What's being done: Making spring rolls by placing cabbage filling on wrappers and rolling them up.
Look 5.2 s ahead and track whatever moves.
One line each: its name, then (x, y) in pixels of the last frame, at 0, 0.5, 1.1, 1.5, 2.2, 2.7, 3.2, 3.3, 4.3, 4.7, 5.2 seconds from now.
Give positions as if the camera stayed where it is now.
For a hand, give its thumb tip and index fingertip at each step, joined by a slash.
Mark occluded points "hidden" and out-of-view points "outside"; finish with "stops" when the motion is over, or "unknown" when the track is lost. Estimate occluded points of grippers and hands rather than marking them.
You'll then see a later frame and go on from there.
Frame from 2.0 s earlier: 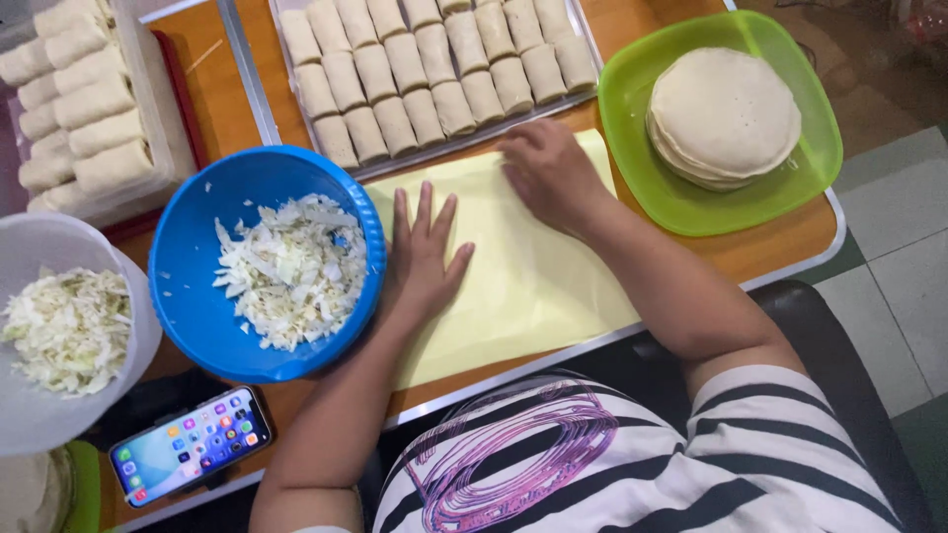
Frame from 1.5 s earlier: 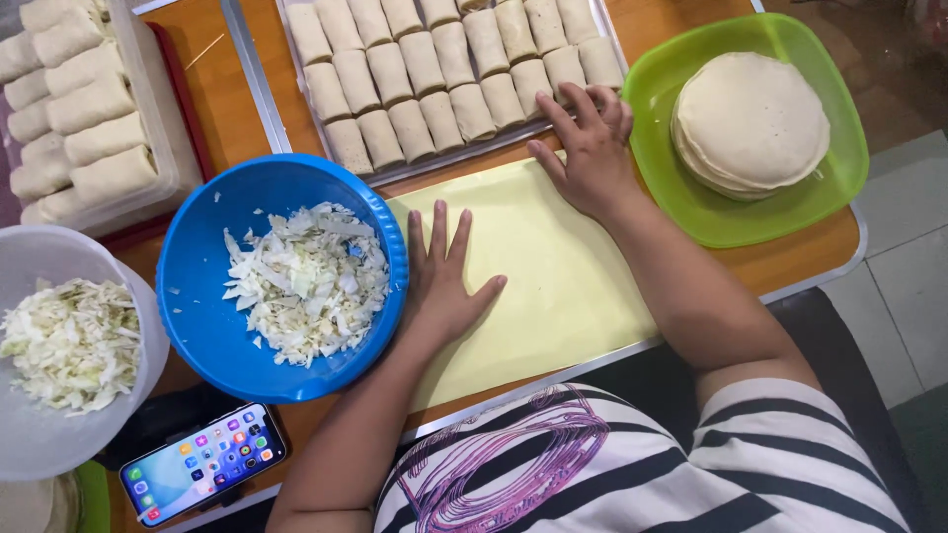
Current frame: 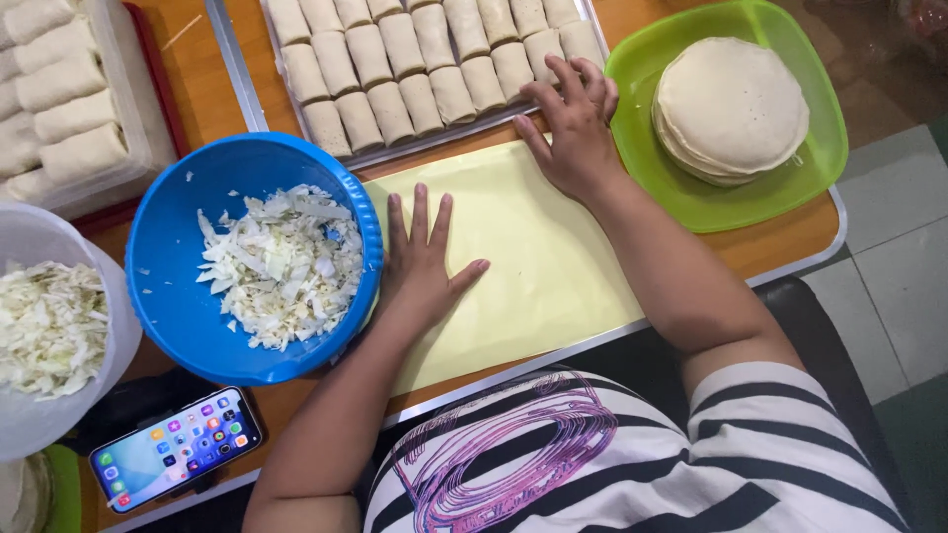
blue plastic bowl: (253, 259) (253, 259) (254, 274) (311, 270) (437, 289) (441, 278) stops
shredded cabbage filling: (283, 266) (283, 266) (272, 276) (333, 267) (434, 265) (456, 283) (458, 288) (459, 289) (463, 298) (464, 294) (476, 291)
left hand: (487, 269)/(446, 197) (486, 270)/(447, 201) (404, 297)/(342, 252) (377, 363)/(390, 330) (457, 400)/(471, 326) (447, 280)/(440, 247) (446, 242)/(442, 229) (449, 241)/(445, 228) (463, 289)/(448, 264) (449, 251)/(449, 242) (445, 285)/(456, 262)
right hand: (520, 125)/(524, 94) (523, 130)/(533, 123) (499, 165)/(503, 161) (513, 145)/(520, 145) (467, 235)/(456, 222) (473, 247)/(449, 238) (460, 237)/(453, 221) (462, 235)/(455, 222) (478, 255)/(471, 252) (492, 250)/(455, 235) (535, 291)/(523, 291)

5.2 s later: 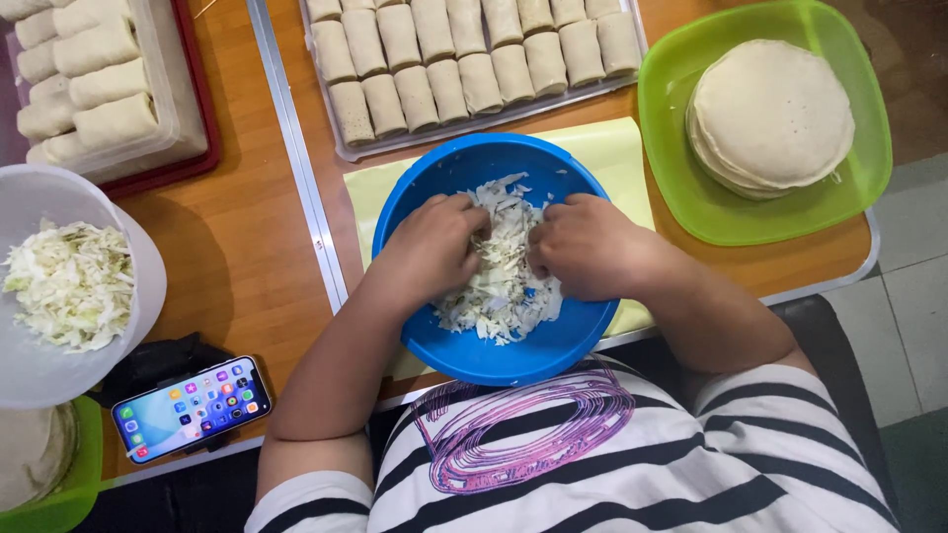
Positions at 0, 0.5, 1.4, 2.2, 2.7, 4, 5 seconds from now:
left hand: (472, 258)/(484, 235) (474, 257)/(471, 249) (461, 226)/(479, 205) (476, 208)/(477, 172) (464, 237)/(485, 216) (472, 269)/(486, 244) (468, 256)/(473, 229)
right hand: (561, 272)/(549, 271) (511, 215)/(508, 201) (526, 221)/(488, 189) (512, 206)/(495, 187) (509, 213)/(492, 199) (526, 265)/(494, 223) (507, 230)/(492, 217)

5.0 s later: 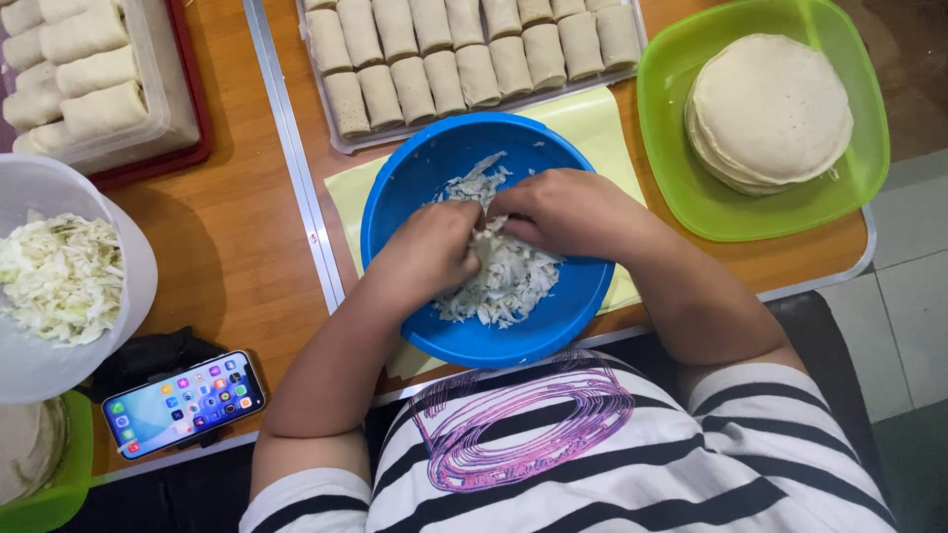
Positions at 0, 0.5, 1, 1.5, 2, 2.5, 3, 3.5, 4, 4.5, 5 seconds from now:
left hand: (468, 256)/(473, 229) (477, 209)/(473, 186) (467, 195)/(472, 162) (473, 186)/(474, 175) (476, 197)/(475, 161) (472, 189)/(481, 179) (460, 214)/(469, 200) (502, 205)/(496, 187) (490, 193)/(487, 180) (483, 188)/(488, 172) (480, 193)/(485, 175)
right hand: (507, 230)/(492, 218) (496, 220)/(499, 192) (505, 194)/(493, 171) (503, 190)/(496, 172) (499, 207)/(493, 179) (497, 196)/(500, 180) (499, 204)/(498, 187) (507, 201)/(510, 182) stops

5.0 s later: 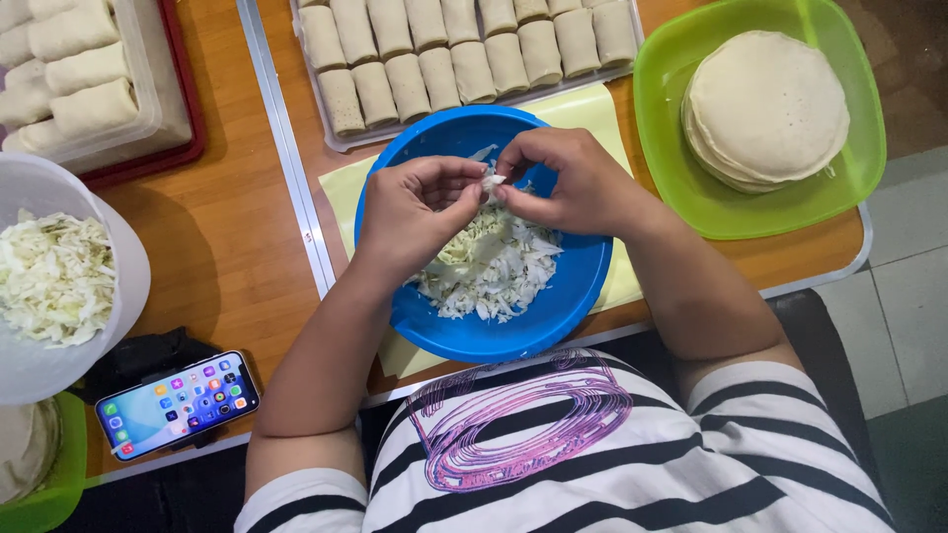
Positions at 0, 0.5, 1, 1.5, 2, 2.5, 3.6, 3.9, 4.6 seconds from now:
left hand: (479, 189)/(484, 170) (485, 200)/(486, 178) (496, 209)/(495, 186) (495, 210)/(496, 193) (468, 195)/(474, 184) (455, 180)/(458, 168) (460, 242)/(466, 220) (460, 198)/(472, 186) (469, 203)/(464, 192)
right hand: (499, 196)/(505, 177) (500, 203)/(500, 184) (504, 207)/(500, 186) (504, 212)/(499, 194) (502, 201)/(494, 183) (501, 206)/(510, 199) (502, 234)/(494, 209) (503, 222)/(502, 216) (498, 204)/(493, 187)

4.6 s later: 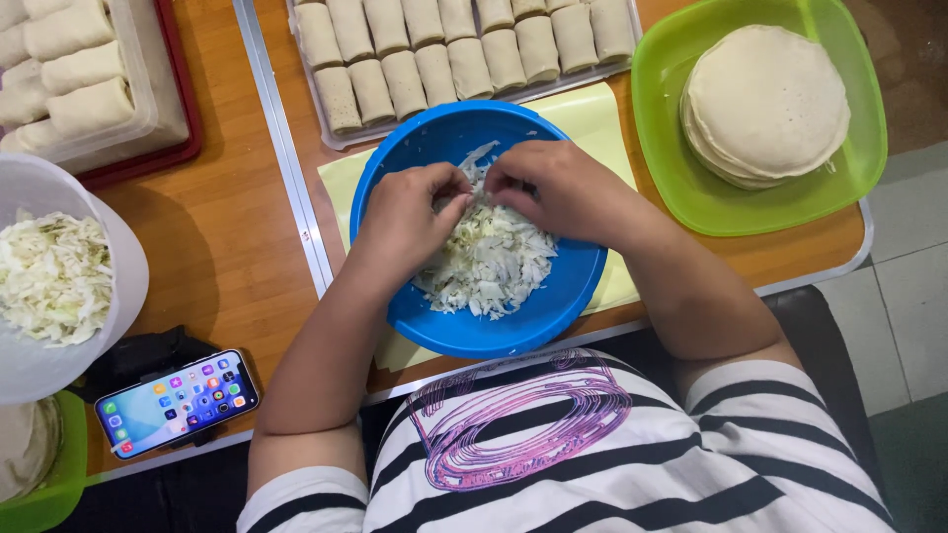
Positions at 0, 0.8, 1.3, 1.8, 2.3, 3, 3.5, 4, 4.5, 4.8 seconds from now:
shredded cabbage filling: (484, 247) (485, 241) (482, 250) (481, 255) (486, 253) (486, 256) (486, 258) (491, 263) stops
left hand: (468, 203)/(464, 192) (452, 240)/(444, 218) (466, 187)/(467, 164) (479, 195)/(467, 169) (479, 198)/(484, 180) (479, 191)/(479, 172) (484, 202)/(485, 184) (483, 215)/(482, 203) (487, 219)/(482, 206) (492, 225)/(485, 203)
right hand: (497, 204)/(492, 187) (501, 195)/(492, 183) (503, 194)/(491, 173) (494, 205)/(489, 189) (498, 197)/(490, 186) (496, 196)/(490, 177) (498, 208)/(495, 198) (501, 222)/(496, 209) (498, 216)/(497, 212) (501, 226)/(500, 221)

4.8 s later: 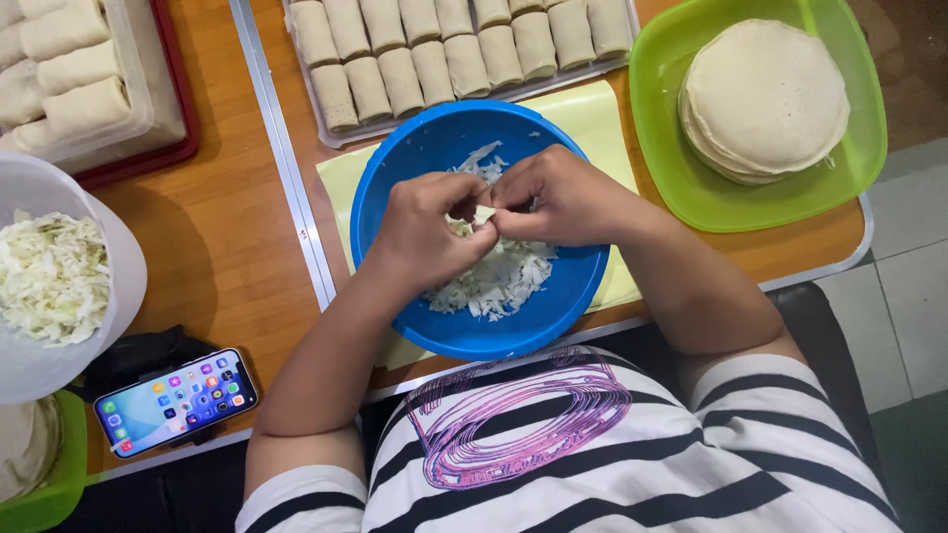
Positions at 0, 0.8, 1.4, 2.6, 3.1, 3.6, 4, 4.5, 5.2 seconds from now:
shredded cabbage filling: (492, 261) (486, 251) (483, 247) (476, 237) (475, 233) (476, 248) (480, 248) stops
left hand: (489, 220)/(482, 198) (466, 203)/(457, 205) (463, 309)/(480, 212) (445, 223)/(447, 198) (447, 285)/(467, 271) (471, 199)/(469, 191) (472, 208)/(488, 170) (476, 181)/(475, 167) (477, 191)/(472, 180)
right hand: (499, 222)/(498, 217) (495, 225)/(494, 212) (523, 284)/(475, 190) (515, 222)/(494, 203) (499, 219)/(492, 207) (500, 224)/(486, 199) (490, 211)/(486, 189) (490, 194)/(487, 187) (493, 192)/(478, 168)

